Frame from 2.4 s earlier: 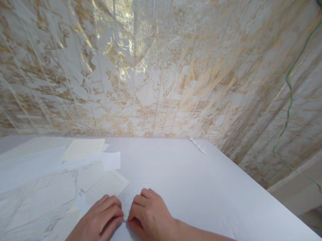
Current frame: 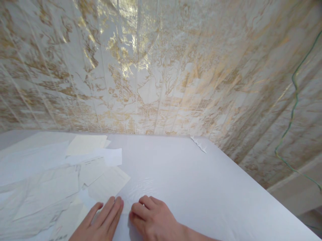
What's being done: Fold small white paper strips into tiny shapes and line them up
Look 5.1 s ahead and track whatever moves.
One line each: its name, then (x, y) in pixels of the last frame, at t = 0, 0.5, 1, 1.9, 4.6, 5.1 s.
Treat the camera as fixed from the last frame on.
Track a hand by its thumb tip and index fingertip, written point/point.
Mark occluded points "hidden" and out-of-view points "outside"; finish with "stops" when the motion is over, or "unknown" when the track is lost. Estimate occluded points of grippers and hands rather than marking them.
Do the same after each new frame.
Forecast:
small folded white paper: (126, 208) (126, 207) (128, 192) (128, 192) (129, 200) (128, 207)
right hand: (129, 226)/(131, 221) (134, 215)/(128, 214) (131, 192)/(132, 200) (126, 195)/(131, 204) (135, 198)/(135, 200) (135, 205)/(130, 202)

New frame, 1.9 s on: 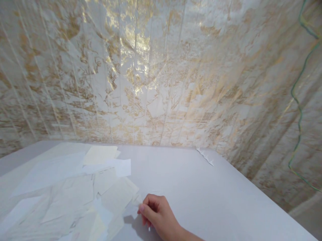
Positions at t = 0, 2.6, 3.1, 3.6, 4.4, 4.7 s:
small folded white paper: (138, 202) (138, 211) (137, 217) (138, 218) (139, 213) (140, 213)
right hand: (137, 204)/(141, 214) (144, 208)/(144, 210) (144, 216)/(139, 213) (143, 211)/(143, 213) (143, 208)/(144, 210) (142, 211)/(142, 208)

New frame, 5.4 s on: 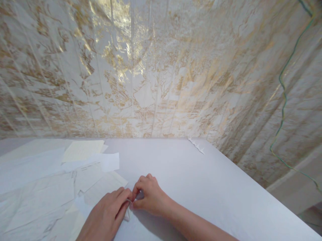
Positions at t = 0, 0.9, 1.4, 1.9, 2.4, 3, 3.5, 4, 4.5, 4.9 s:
small folded white paper: (128, 210) (124, 210) (124, 189) (122, 198) (124, 199) (121, 194) (120, 195) (119, 195) stops
left hand: (128, 201)/(131, 207) (128, 197)/(126, 205) (123, 189)/(126, 188) (131, 195)/(135, 198) (133, 196)/(134, 198) (127, 191)/(128, 196) (125, 191)/(127, 198) (125, 191)/(127, 189) (123, 189)/(127, 193) (124, 188)/(125, 194)
right hand: (130, 208)/(131, 201) (126, 207)/(130, 201) (127, 192)/(134, 188) (126, 195)/(121, 197) (132, 192)/(121, 198) (126, 191)/(122, 192) (123, 188)/(123, 191) (123, 190)/(121, 194) (123, 188)/(122, 192) (123, 182)/(126, 189)

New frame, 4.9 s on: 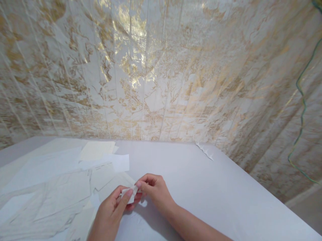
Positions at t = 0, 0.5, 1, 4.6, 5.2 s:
small folded white paper: (130, 195) (131, 194) (133, 196) (144, 217) (139, 220)
left hand: (137, 188)/(136, 195) (136, 188)/(136, 192) (136, 189)/(138, 196) (141, 220)/(144, 214) (132, 223)/(136, 231)
right hand: (135, 183)/(137, 190) (138, 178)/(140, 187) (136, 182)/(140, 190) (146, 207)/(140, 208) (142, 224)/(141, 217)

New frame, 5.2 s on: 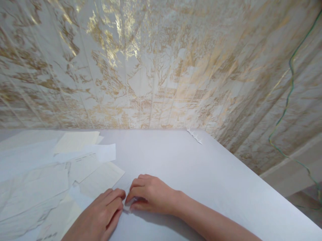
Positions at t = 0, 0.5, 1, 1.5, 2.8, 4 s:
small folded white paper: (126, 206) (129, 204) (131, 202) (128, 201) (124, 199) (123, 190)
left hand: (118, 210)/(124, 216) (128, 199)/(128, 207) (127, 196)/(128, 201) (126, 195)/(129, 197) (125, 187)/(126, 190) (133, 188)/(130, 196)
right hand: (129, 210)/(127, 204) (132, 196)/(131, 198) (133, 194)/(134, 196) (128, 195)/(131, 194) (127, 199)/(129, 194) (127, 187)/(130, 191)

